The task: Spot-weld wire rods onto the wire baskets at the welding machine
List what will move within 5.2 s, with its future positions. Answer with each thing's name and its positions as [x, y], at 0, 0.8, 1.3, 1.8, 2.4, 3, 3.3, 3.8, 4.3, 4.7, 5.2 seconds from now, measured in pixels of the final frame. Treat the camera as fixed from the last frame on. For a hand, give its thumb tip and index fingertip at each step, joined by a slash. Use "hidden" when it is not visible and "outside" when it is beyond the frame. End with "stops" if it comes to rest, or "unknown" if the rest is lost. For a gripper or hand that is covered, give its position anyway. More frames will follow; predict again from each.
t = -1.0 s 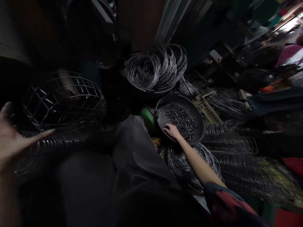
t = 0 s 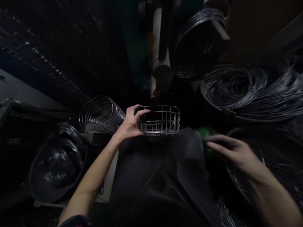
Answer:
oval wire basket: [158, 120] [161, 114] [162, 111] [159, 111] [156, 107] [155, 100] [153, 99] [153, 117] [161, 115] [161, 114] [160, 112]
oval wire grid jig: [159, 125] [162, 115] [163, 112] [159, 112] [156, 109] [155, 102] [153, 102] [153, 120] [161, 117] [161, 116] [161, 113]
short wire rod: [208, 140] [156, 117] [157, 113] [153, 108] [162, 103] hidden hidden hidden hidden hidden hidden
left hand: [149, 133]/[147, 110] [151, 127]/[151, 107] [152, 124]/[151, 102] [151, 119]/[150, 99] [151, 113]/[149, 91] [144, 112]/[134, 84] [139, 112]/[125, 86] [142, 135]/[136, 104] [151, 131]/[149, 108] [153, 130]/[150, 107] [152, 126]/[150, 101]

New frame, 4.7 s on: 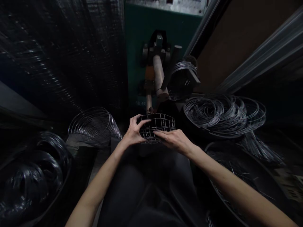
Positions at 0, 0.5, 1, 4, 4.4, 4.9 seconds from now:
oval wire basket: [156, 128] [155, 126] [154, 126] [149, 127] [156, 132] [153, 133]
oval wire grid jig: [156, 129] [155, 127] [154, 128] [149, 131] [156, 135] [153, 135]
short wire rod: hidden hidden hidden hidden [182, 147] [154, 136]
left hand: [151, 141]/[150, 121] [150, 137]/[149, 116] [150, 135]/[149, 113] [144, 138]/[135, 113] [152, 144]/[153, 123] [148, 142]/[149, 127]
right hand: [161, 138]/[152, 132] [160, 132]/[152, 127] [159, 128]/[152, 123] unknown

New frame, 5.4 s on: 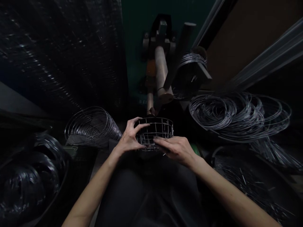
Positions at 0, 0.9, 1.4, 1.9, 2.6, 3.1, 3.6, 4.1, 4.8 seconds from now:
oval wire basket: [154, 133] [153, 128] [152, 125] [150, 122] [148, 132] [151, 135] [151, 129] [150, 129] [147, 123]
oval wire grid jig: [154, 136] [153, 130] [152, 128] [150, 124] [148, 136] [151, 137] [151, 131] [150, 131] [147, 125]
short wire rod: [155, 137] [154, 123] [160, 119] hidden hidden hidden hidden hidden hidden
left hand: [149, 145]/[149, 125] [149, 132]/[148, 112] [148, 125]/[147, 107] [146, 122]/[143, 101] [140, 145]/[137, 120] [150, 146]/[152, 127] [150, 139]/[150, 120] [150, 136]/[148, 113] [150, 124]/[148, 101]
right hand: [159, 145]/[153, 140] [157, 128]/[153, 124] [160, 120]/[160, 119] [169, 114]/[166, 113] [168, 157]/[165, 150] [158, 148]/[152, 142] [160, 139]/[154, 136] [159, 135]/[153, 132] [161, 121]/[160, 120]

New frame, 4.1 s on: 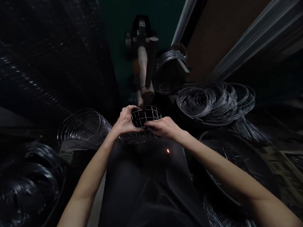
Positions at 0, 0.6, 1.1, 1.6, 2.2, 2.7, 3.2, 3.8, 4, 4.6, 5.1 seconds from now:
oval wire basket: [142, 124] [139, 119] [138, 115] [138, 115] [140, 146] [53, 132] [90, 141] hidden hidden hidden hidden
oval wire grid jig: [142, 126] [139, 121] [138, 117] [139, 116] [139, 114] [142, 134] [146, 150] [151, 169] [148, 158] [150, 157] [148, 158]
left hand: [143, 130]/[138, 110] [142, 120]/[137, 99] [134, 104]/[128, 89] [131, 97]/[131, 95] [130, 141]/[133, 142] [40, 125]/[41, 124] [88, 141]/[92, 138] [131, 150]/[132, 144] [127, 143]/[125, 137] [125, 139]/[125, 130] [120, 149]/[120, 141]
right hand: [150, 129]/[145, 127] [151, 116]/[150, 115] [155, 97]/[150, 96] [148, 95]/[148, 96] [154, 102]/[149, 104] [153, 129]/[150, 130] unknown

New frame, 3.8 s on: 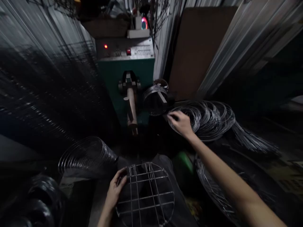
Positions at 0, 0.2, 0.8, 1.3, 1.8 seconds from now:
oval wire grid jig: [145, 195] [142, 183] [141, 182] [139, 183] [141, 181]
left hand: [125, 176]/[126, 169] [121, 169]/[121, 163] [118, 165]/[119, 156] [114, 176]/[114, 167] [121, 173]/[118, 165]
right hand: [166, 117]/[165, 117] [154, 93]/[153, 91] [192, 117]/[188, 110] [167, 171]/[168, 162] [166, 171]/[163, 162]

